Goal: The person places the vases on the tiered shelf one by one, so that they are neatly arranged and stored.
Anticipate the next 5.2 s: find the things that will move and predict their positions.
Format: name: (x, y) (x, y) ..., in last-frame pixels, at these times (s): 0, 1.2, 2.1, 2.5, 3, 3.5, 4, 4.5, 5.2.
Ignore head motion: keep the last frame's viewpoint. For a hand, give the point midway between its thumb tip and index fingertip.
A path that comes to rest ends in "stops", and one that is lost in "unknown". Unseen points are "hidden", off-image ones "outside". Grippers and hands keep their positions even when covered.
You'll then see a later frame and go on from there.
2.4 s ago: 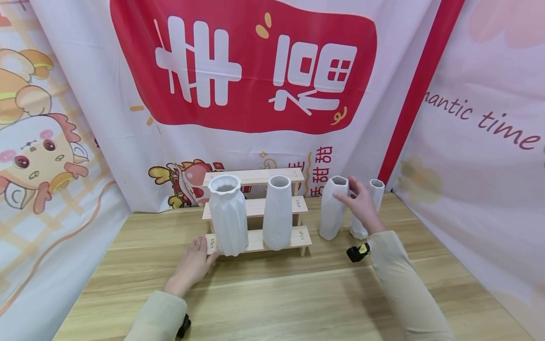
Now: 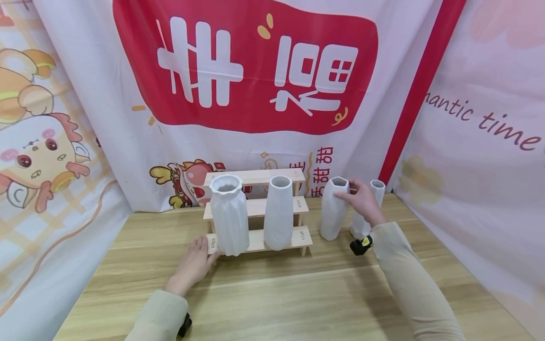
white faceted vase with pentagonal mouth: (334, 208) (334, 193) (324, 172) (315, 169) (306, 167) (295, 166) (285, 165) (277, 163) (263, 163)
right hand: (334, 187) (333, 168) (322, 147) (314, 142) (304, 139) (294, 138) (283, 139) (274, 138) (260, 134)

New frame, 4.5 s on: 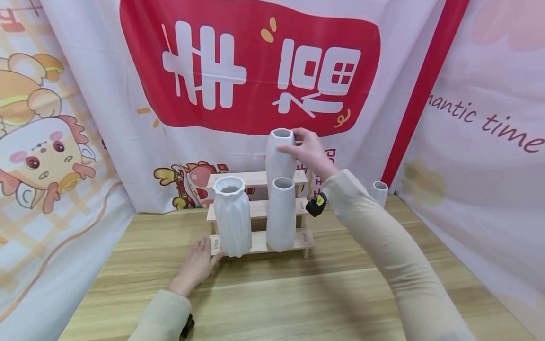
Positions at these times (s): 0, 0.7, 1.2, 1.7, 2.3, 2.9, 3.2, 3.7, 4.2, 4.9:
white faceted vase with pentagonal mouth: (280, 165) (266, 165) (255, 166) (245, 168) (238, 170) stops
right hand: (277, 140) (263, 136) (250, 138) (239, 143) (232, 147) (229, 151) (229, 150) (230, 150) (232, 149) (251, 143)

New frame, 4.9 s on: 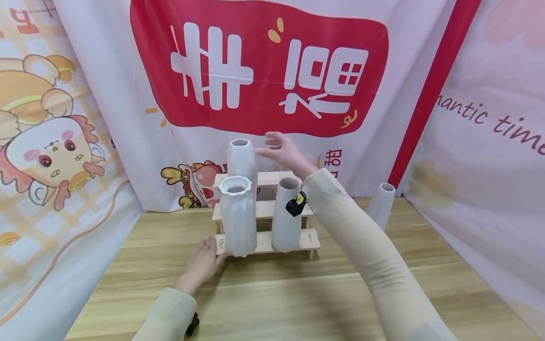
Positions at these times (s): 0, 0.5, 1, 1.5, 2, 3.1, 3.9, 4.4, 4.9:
right hand: (257, 143) (275, 142) (289, 145) (307, 149) (321, 155) (355, 168) (383, 175) (389, 180) (388, 186)

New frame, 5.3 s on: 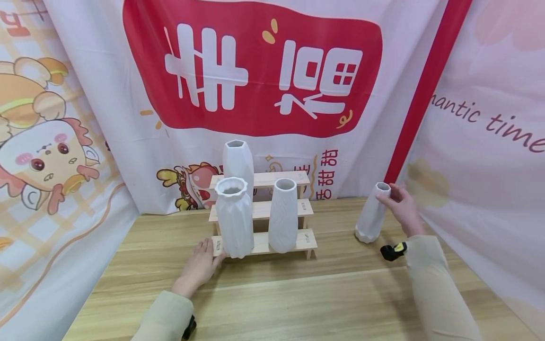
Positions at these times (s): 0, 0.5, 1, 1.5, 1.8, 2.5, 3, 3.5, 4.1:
white tapered narrow-neck vase: (372, 213) (372, 213) (372, 213) (372, 213) (371, 213) (371, 205) (365, 194) (353, 186) (338, 181)
right hand: (379, 188) (375, 191) (375, 191) (375, 191) (375, 190) (373, 180) (366, 171) (354, 163) (337, 156)

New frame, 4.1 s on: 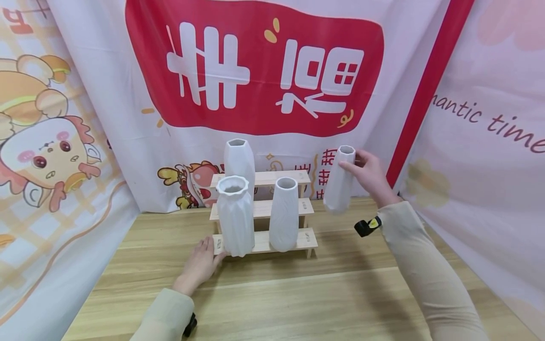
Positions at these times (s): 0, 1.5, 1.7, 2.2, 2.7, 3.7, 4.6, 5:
white tapered narrow-neck vase: (339, 180) (313, 176) (310, 175) (303, 175) (294, 173) (280, 173) stops
right hand: (338, 156) (309, 151) (306, 150) (298, 150) (288, 152) (275, 155) stops

